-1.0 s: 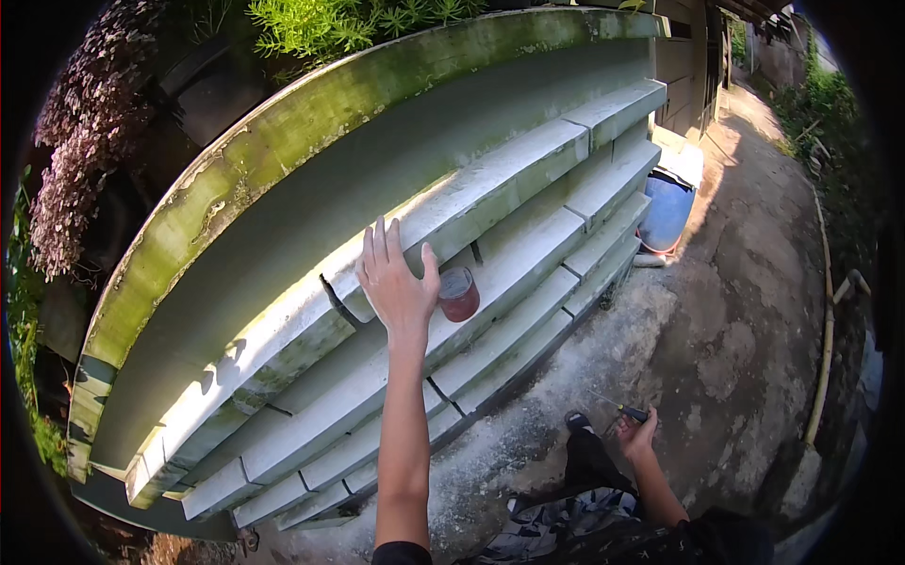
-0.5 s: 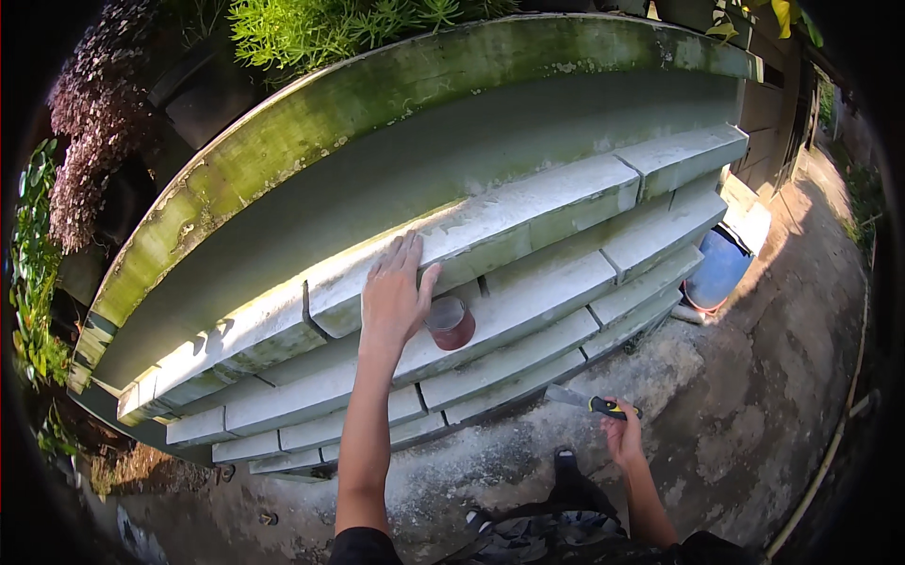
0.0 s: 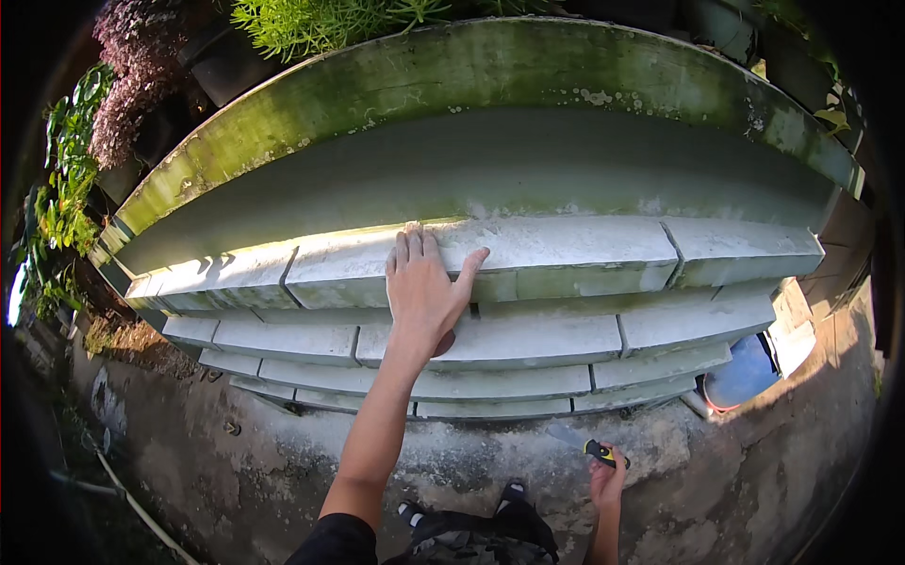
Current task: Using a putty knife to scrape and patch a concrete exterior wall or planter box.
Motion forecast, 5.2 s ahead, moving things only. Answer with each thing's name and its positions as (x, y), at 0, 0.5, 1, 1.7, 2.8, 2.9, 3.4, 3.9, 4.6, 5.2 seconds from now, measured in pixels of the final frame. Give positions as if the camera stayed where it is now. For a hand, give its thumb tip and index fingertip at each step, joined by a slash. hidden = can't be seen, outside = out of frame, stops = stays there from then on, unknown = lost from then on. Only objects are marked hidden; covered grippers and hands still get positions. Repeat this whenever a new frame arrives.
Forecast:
putty knife with black and yellow handle: (587, 446) (613, 472) (602, 470) (609, 482) (585, 461) (595, 467) (613, 487) (611, 486) (617, 478) (614, 371)
left hand: (476, 254)/(420, 233) (674, 259)/(628, 226) (618, 268)/(571, 222) (716, 279)/(709, 222) (552, 231)/(492, 222) (599, 238)/(538, 220) (717, 258)/(684, 221) (721, 289)/(713, 226) (546, 404)/(556, 380) (437, 395)/(430, 390)
right hand: (617, 450)/(604, 446) (636, 475)/(625, 468) (633, 477)/(619, 474) (634, 489)/(620, 485) (612, 460)/(602, 455) (623, 468)/(614, 462) (640, 491)/(629, 488) (641, 488)/(629, 489) (639, 474)/(632, 480) (618, 404)/(642, 387)

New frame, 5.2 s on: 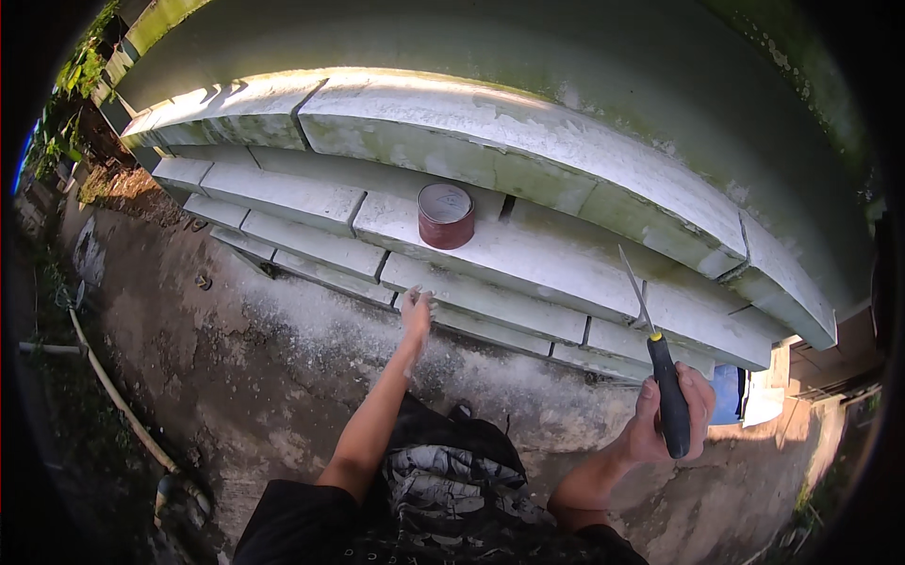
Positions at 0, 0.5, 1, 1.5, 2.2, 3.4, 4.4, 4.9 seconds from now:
putty knife with black and yellow handle: (658, 343) (692, 234) (585, 148) (589, 152) (597, 140) (624, 138) (614, 125) (616, 133)
left hand: (426, 292)/(419, 285) (327, 196)/(306, 223) (349, 193)/(314, 196) (357, 192)/(316, 187) (388, 193)/(336, 177) (384, 195)/(338, 178) stops
right hand: (647, 383)/(680, 375) (814, 375)/(758, 339) (635, 108)/(621, 177) (652, 138)/(646, 208) (651, 131)/(652, 207) (674, 119)/(662, 166) (638, 102)/(642, 158) (618, 106)/(635, 163)

